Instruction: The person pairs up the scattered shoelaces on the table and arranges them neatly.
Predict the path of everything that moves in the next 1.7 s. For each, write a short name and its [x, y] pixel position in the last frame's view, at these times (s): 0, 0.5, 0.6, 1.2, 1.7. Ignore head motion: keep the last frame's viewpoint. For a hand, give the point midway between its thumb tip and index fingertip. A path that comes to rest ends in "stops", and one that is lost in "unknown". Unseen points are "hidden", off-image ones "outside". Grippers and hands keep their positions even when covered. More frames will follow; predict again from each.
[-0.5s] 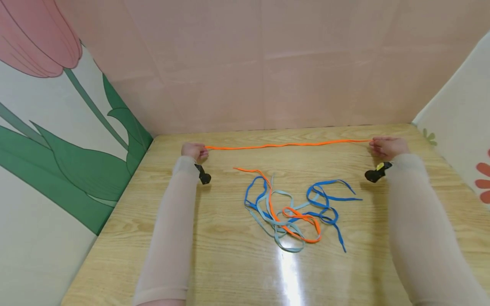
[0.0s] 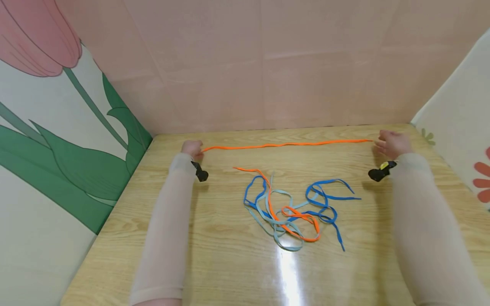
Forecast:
left hand: [209, 143] [229, 138] [240, 144] [250, 170] [258, 149]

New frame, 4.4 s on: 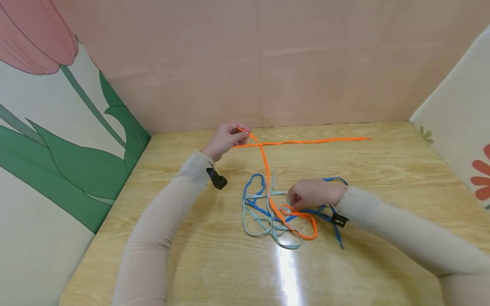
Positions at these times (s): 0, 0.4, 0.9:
orange shoelace: [289, 226] [286, 224] [271, 198]
left hand: [259, 133] [256, 132] [234, 114]
right hand: [304, 209] [305, 207] [339, 148]

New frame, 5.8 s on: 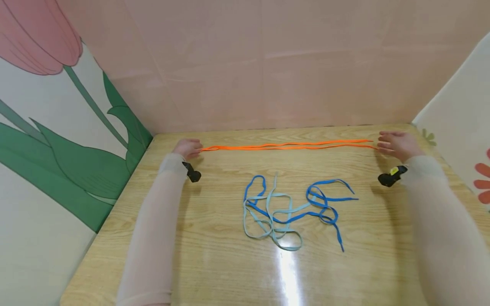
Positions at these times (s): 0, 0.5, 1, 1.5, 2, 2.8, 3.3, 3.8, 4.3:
light blue shoelace: [287, 232] [287, 232] [287, 232] [287, 232] [287, 232] [280, 223] stops
left hand: [210, 143] [238, 139] [277, 156] [288, 181] [288, 178] [268, 129] [258, 131] stops

